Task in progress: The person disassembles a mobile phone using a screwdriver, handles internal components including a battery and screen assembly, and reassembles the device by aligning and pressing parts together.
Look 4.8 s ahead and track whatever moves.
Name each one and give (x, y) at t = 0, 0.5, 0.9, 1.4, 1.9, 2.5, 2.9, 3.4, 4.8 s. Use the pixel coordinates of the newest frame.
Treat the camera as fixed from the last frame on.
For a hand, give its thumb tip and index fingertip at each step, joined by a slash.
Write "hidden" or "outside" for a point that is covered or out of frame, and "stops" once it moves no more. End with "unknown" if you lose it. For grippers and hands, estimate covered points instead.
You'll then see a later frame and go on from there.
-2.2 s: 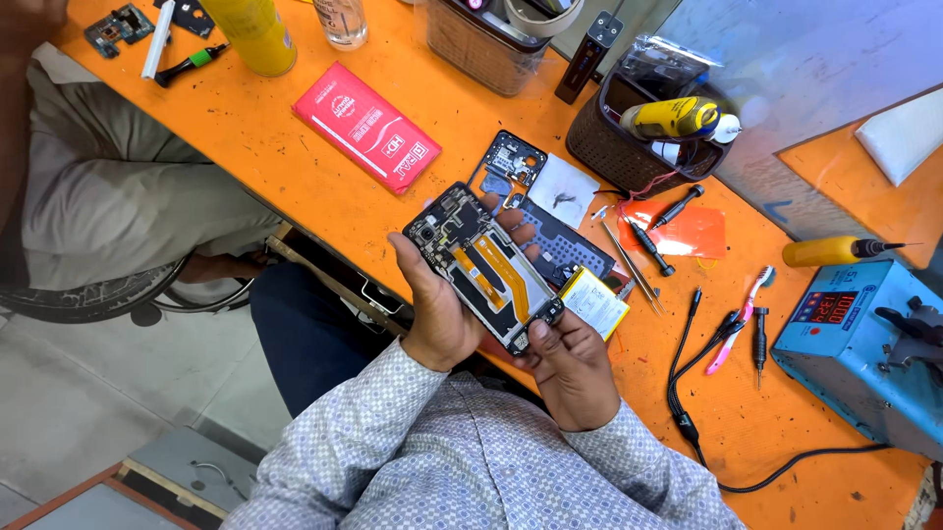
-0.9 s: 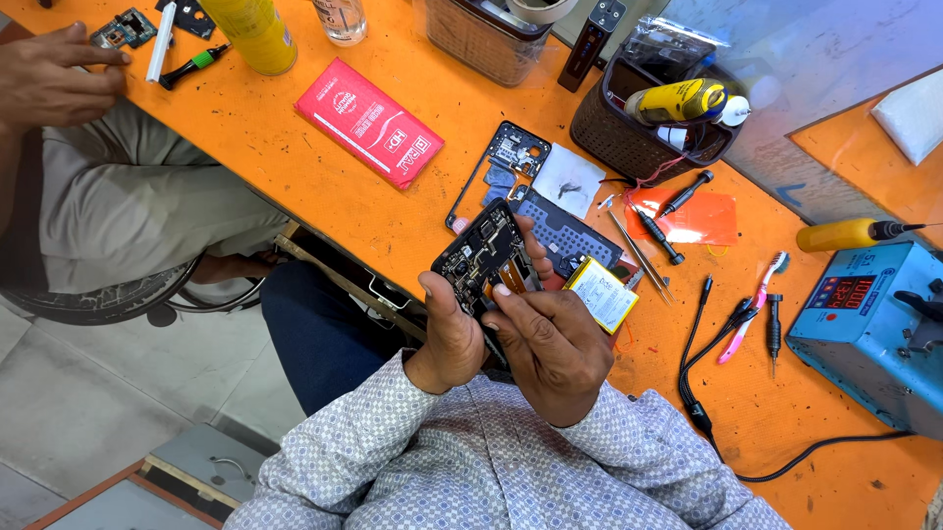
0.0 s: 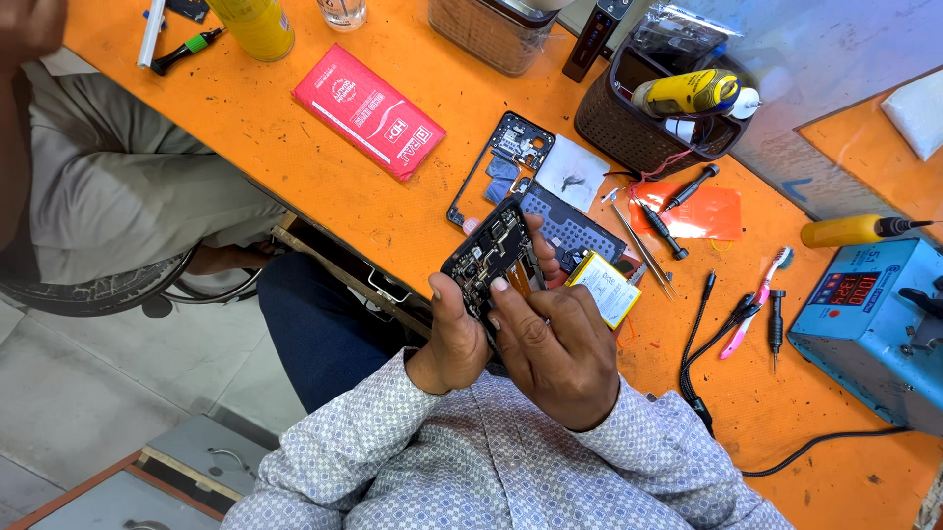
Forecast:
opened black smartphone: (498, 268) (481, 263) (471, 273) (490, 345) (495, 355) (499, 357) (500, 354) (499, 364) (512, 348)
left hand: (421, 277)/(531, 223) (426, 252)/(519, 227) (424, 253)/(510, 232) (441, 293)/(510, 256) (458, 319)/(546, 291) (462, 318)/(552, 296) (475, 324)/(551, 297) (471, 316)/(548, 296) (460, 290)/(548, 301)
right hand: (495, 317)/(499, 285) (480, 339)/(489, 278) (451, 377)/(478, 281) (507, 332)/(524, 238) (508, 362)/(524, 246) (514, 367)/(532, 243) (513, 363)/(532, 246) (514, 363)/(527, 251) (504, 348)/(526, 271)

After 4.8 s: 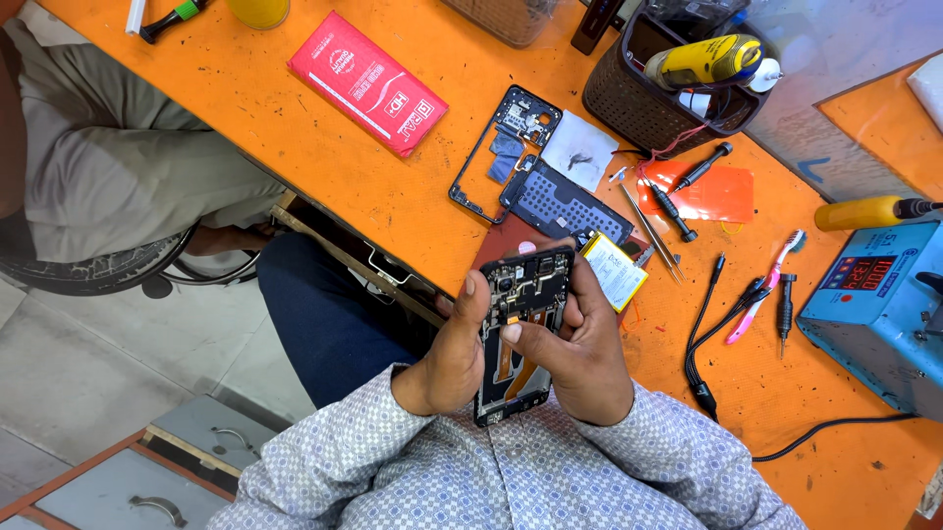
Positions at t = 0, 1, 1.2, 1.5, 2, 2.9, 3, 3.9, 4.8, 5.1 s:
opened black smartphone: (520, 333) (489, 322) (487, 323) (488, 318) (482, 291) (488, 303) (486, 303) (488, 297) (493, 295) (490, 281)
yellow-edged phone battery: (611, 272) (612, 264) (613, 266) (600, 282) (514, 332) (501, 335) (498, 333) (505, 319) (512, 313) (510, 305)
left hand: (466, 273)/(558, 284) (429, 250)/(517, 258) (428, 251)/(514, 258) (426, 249)/(513, 255) (404, 255)/(503, 215) (505, 319)/(514, 226) (501, 320)/(514, 224) (491, 289)/(501, 216) (496, 279)/(500, 220) (497, 241)/(497, 219)
right hand: (512, 333)/(535, 251) (596, 294)/(635, 236) (598, 293)/(635, 243) (616, 306)/(612, 285) (551, 323)/(532, 306) (522, 319)/(547, 310) (520, 321)/(546, 314) (526, 355)/(527, 320) (521, 351)/(526, 306) (523, 356)/(530, 293)

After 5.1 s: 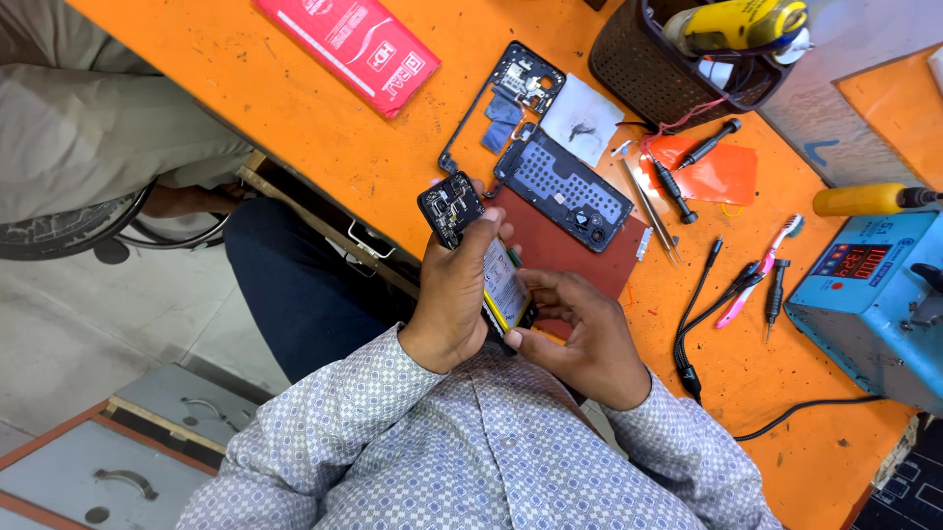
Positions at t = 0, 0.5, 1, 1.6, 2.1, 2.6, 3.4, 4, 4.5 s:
opened black smartphone: (479, 258) (489, 257) (487, 250) (497, 238) (476, 254) (456, 268) (483, 275) (484, 273) (491, 303)
yellow-edged phone battery: (502, 286) (525, 268) (587, 277) (577, 268) (577, 268) (575, 279) (498, 299) (496, 303) (500, 331)
left hand: (490, 215)/(488, 190) (471, 191)/(497, 187) (418, 188)/(500, 177) (444, 188)/(507, 163) (416, 194)/(489, 179) (380, 210)/(480, 193) (400, 217)/(511, 190) (498, 265)/(516, 193) (498, 316)/(508, 214)
right hand: (512, 337)/(521, 272) (551, 313)/(536, 270) (622, 278)/(610, 265) (512, 318)/(511, 300) (579, 225)/(581, 218) (566, 317)/(594, 266) (535, 298)/(525, 275) (528, 301)/(543, 277) (552, 288)/(569, 255)

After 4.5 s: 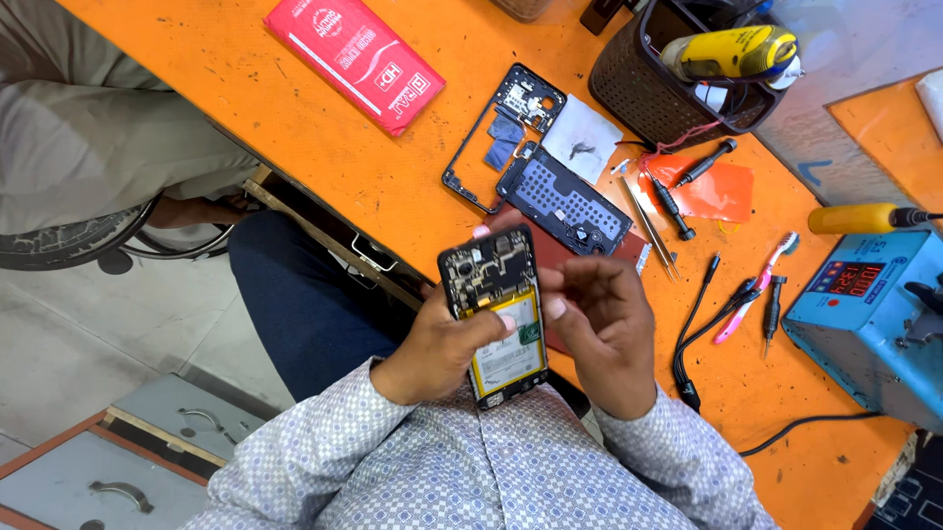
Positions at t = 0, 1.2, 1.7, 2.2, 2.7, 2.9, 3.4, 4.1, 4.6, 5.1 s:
opened black smartphone: (495, 315) (518, 325) (497, 263) (532, 268) (524, 282) (522, 288) (535, 272) stops
yellow-edged phone battery: (505, 343) (520, 348) (516, 282) (560, 268) (549, 282) (534, 280) hidden hidden hidden hidden
left hand: (502, 328)/(513, 230) (527, 331)/(533, 236) (496, 236)/(516, 214) (507, 317)/(463, 238) (491, 293)/(489, 290) (492, 281)/(492, 267) (505, 256)/(500, 241) stops
right hand: (554, 301)/(571, 269) (553, 302)/(557, 236) (516, 335)/(525, 278) (565, 284)/(562, 275) (561, 306)/(555, 287) (549, 311)/(545, 284) (542, 250)/(536, 259) (539, 244)/(532, 249) stops

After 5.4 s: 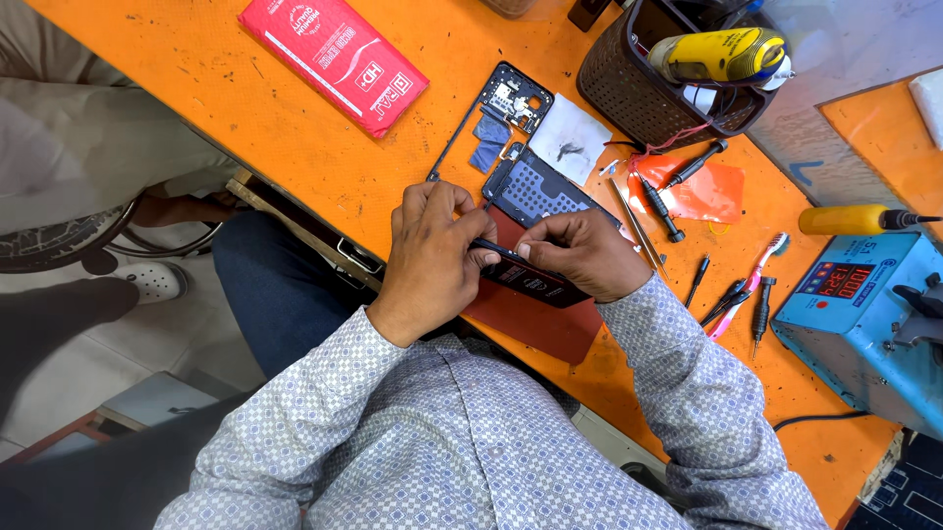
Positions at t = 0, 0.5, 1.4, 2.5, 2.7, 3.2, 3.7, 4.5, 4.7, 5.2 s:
opened black smartphone: (528, 274) (528, 276) (526, 277) (529, 277) (529, 277) (515, 267) (516, 227) (473, 208) (485, 189) (517, 142)
yellow-edged phone battery: hidden hidden hidden hidden hidden hidden hidden (496, 228) (503, 207) (530, 156)
left hand: (497, 257)/(487, 245) (494, 259)/(486, 245) (494, 259)/(485, 246) (497, 260)/(486, 246) (496, 260)/(487, 244) (494, 253)/(488, 215) (469, 274)/(452, 219) (492, 212)/(506, 156) (499, 182)/(509, 134) (527, 125)/(532, 80)
right hand: (525, 251)/(520, 253) (524, 251)/(519, 254) (523, 254)/(518, 258) (524, 253)/(520, 256) (524, 253)/(520, 256) (542, 263)/(537, 259) (551, 252)/(558, 239) (533, 294)/(530, 266) (555, 268)/(540, 254) (584, 228)/(580, 208)

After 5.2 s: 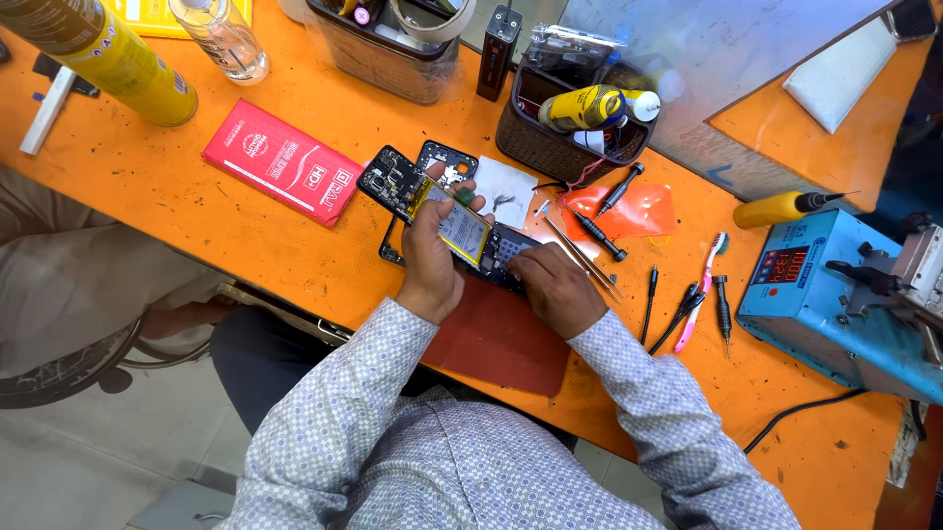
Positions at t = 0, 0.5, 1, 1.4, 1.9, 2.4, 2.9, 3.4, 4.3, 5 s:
opened black smartphone: (442, 218) (457, 246) (450, 306) (446, 381) (444, 399) (445, 390) (450, 381) (450, 346) (416, 319) (368, 346)
yellow-edged phone battery: (455, 227) hidden hidden hidden hidden hidden hidden hidden (422, 345) (383, 361)
left hand: (443, 204)/(444, 166) (468, 276)/(450, 237) (456, 328)/(486, 254) (473, 372)/(493, 369) (471, 391)/(480, 418) (472, 394)/(480, 417) (476, 389)/(483, 402) (468, 348)/(482, 352) (413, 326)/(415, 294) (359, 342)/(398, 294)
right hand: (524, 278)/(513, 262) (508, 300)/(509, 274) (510, 331)/(513, 320) (469, 339)/(443, 313) (486, 344)/(467, 328) (477, 341)/(476, 326) (483, 335)/(477, 322) (451, 394)/(459, 364) (446, 377)/(457, 310) (465, 198)/(490, 204)

